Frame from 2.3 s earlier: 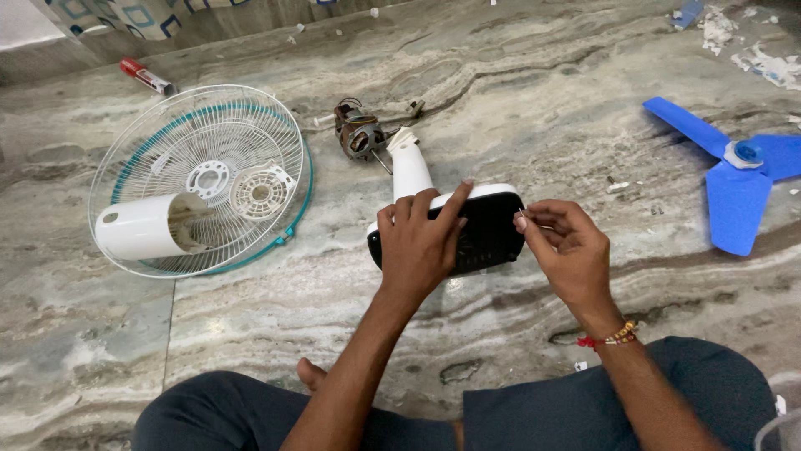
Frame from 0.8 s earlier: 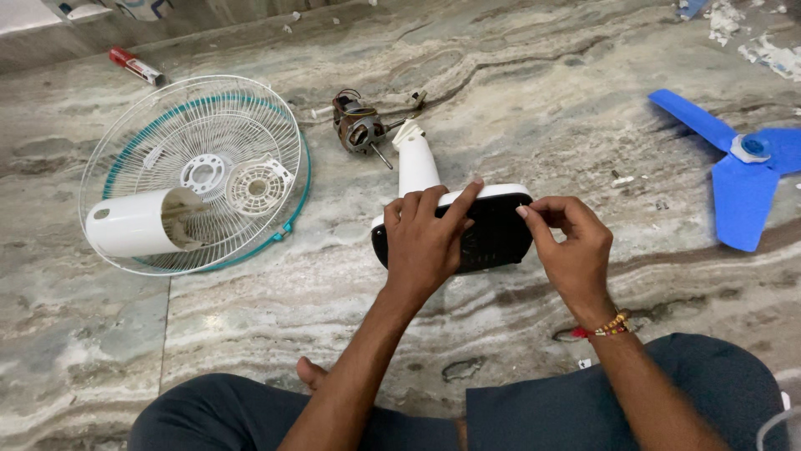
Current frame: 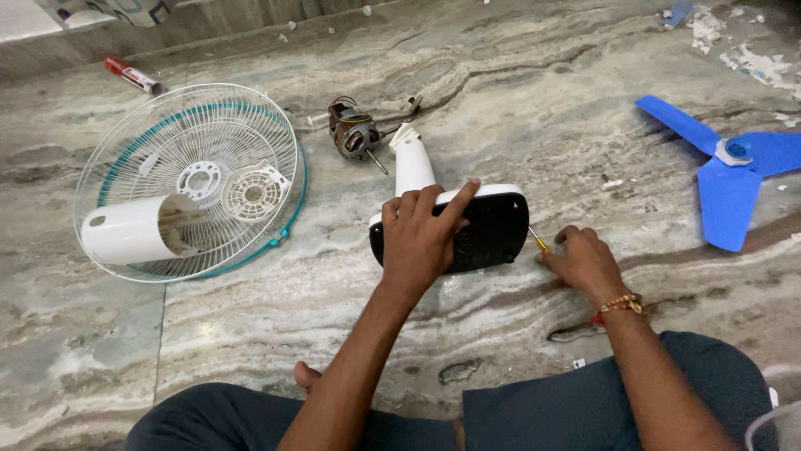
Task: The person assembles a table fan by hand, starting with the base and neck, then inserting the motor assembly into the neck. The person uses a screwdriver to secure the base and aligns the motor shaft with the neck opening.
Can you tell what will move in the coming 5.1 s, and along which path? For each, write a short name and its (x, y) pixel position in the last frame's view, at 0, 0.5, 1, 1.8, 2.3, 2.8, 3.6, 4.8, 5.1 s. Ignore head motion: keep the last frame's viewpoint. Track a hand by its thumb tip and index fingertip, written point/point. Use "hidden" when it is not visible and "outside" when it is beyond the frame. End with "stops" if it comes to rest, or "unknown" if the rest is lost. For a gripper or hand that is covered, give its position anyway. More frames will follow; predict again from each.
yellow-handled screwdriver: (543, 247) (566, 202) (563, 236) (551, 238) (541, 231) (541, 230) (533, 229) (539, 222) (539, 224)
right hand: (540, 258)/(563, 240) (564, 217)/(572, 205) (552, 240)/(560, 216) (542, 237)/(549, 227) (533, 235)/(542, 222) (533, 233)/(541, 222) (540, 222)/(528, 233) (533, 229)/(537, 224) (531, 227)/(540, 223)

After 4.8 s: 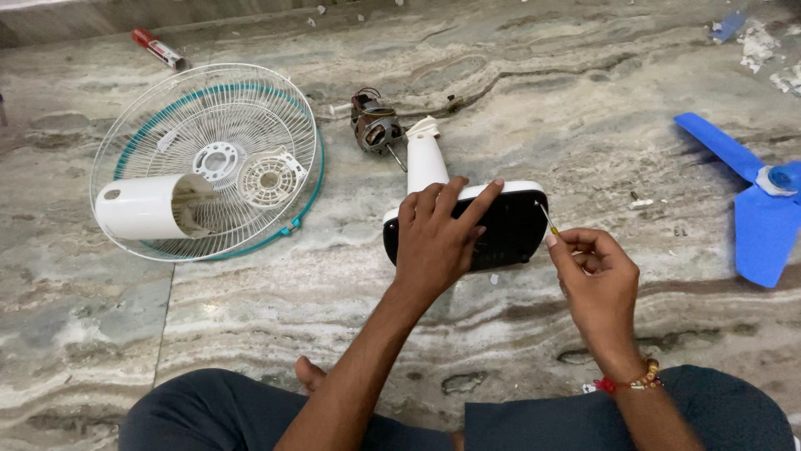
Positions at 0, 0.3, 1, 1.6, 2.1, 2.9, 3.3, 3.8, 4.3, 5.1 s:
yellow-handled screwdriver: (558, 237) (558, 239) (551, 236) (554, 249) (554, 245) (550, 235) (551, 233) (551, 232) (549, 253) (557, 244)
right hand: (552, 243)/(557, 238) (550, 241)/(559, 238) (545, 239)/(549, 240) (561, 236)/(548, 244) (563, 238)/(548, 244) (549, 243)/(548, 241) (549, 240)/(550, 242) (548, 240)/(553, 242) (551, 237)/(542, 246) (563, 233)/(549, 246)

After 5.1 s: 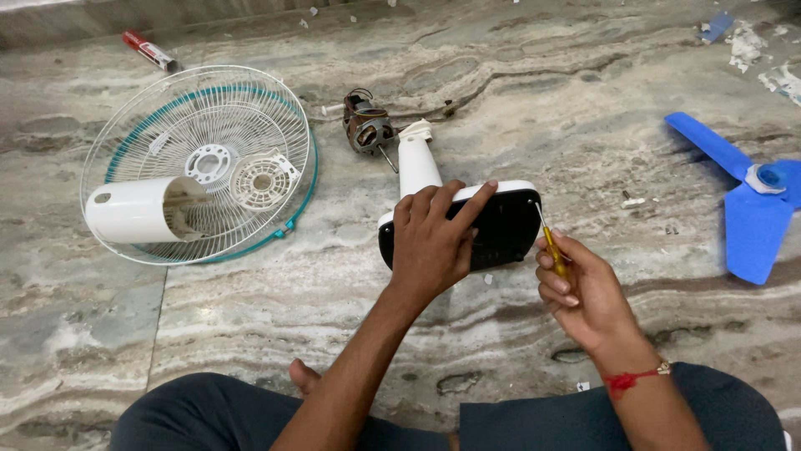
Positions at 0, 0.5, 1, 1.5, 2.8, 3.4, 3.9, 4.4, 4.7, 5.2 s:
yellow-handled screwdriver: (552, 244) (546, 234) (543, 233) (542, 231) (544, 235) (545, 234) stops

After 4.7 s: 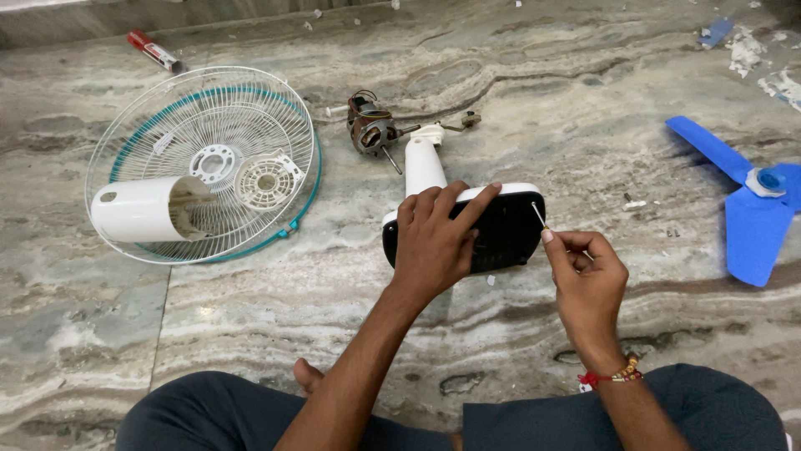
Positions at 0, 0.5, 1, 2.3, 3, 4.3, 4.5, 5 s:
yellow-handled screwdriver: (548, 231) (548, 229) (550, 248) (551, 245) stops

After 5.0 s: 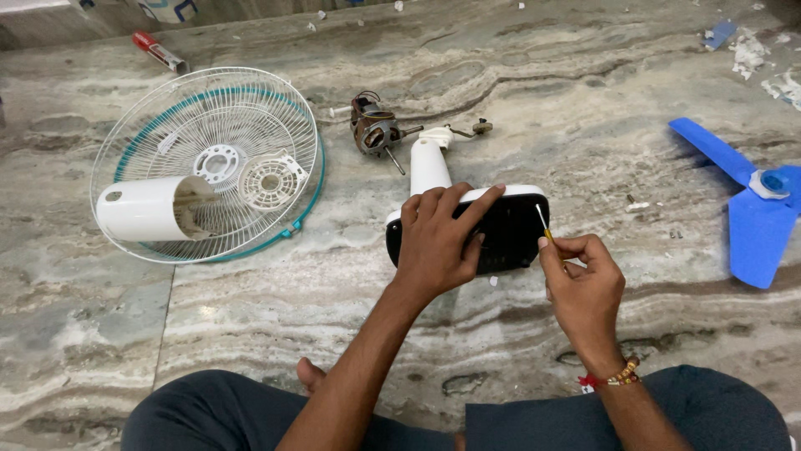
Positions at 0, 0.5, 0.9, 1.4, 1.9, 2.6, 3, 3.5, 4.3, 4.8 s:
right hand: (545, 243)/(551, 248) (546, 243)/(552, 249) (544, 244)/(551, 250) (544, 243)/(550, 251) (545, 238)/(554, 246) (564, 232)/(551, 238) (560, 232)/(554, 236) (553, 235)/(545, 241) (546, 236)/(550, 243) (545, 234)/(552, 240)

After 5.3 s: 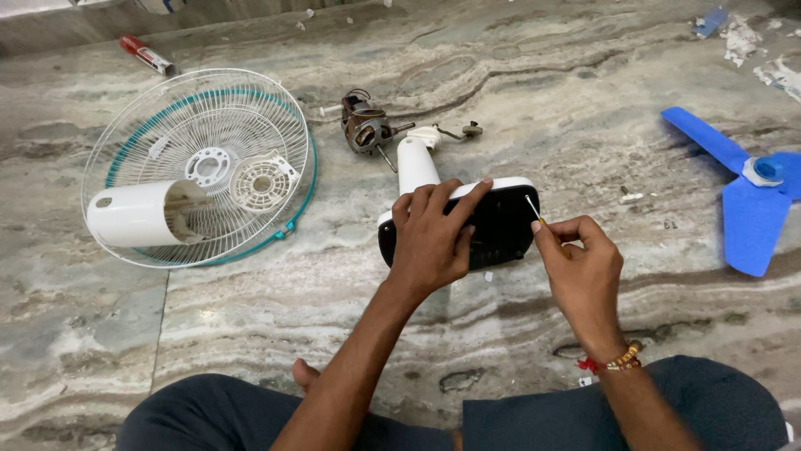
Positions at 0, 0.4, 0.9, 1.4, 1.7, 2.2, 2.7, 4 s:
yellow-handled screwdriver: (543, 223) (542, 226) (547, 244) (549, 239) (546, 236) (553, 256) (545, 231) (549, 240)

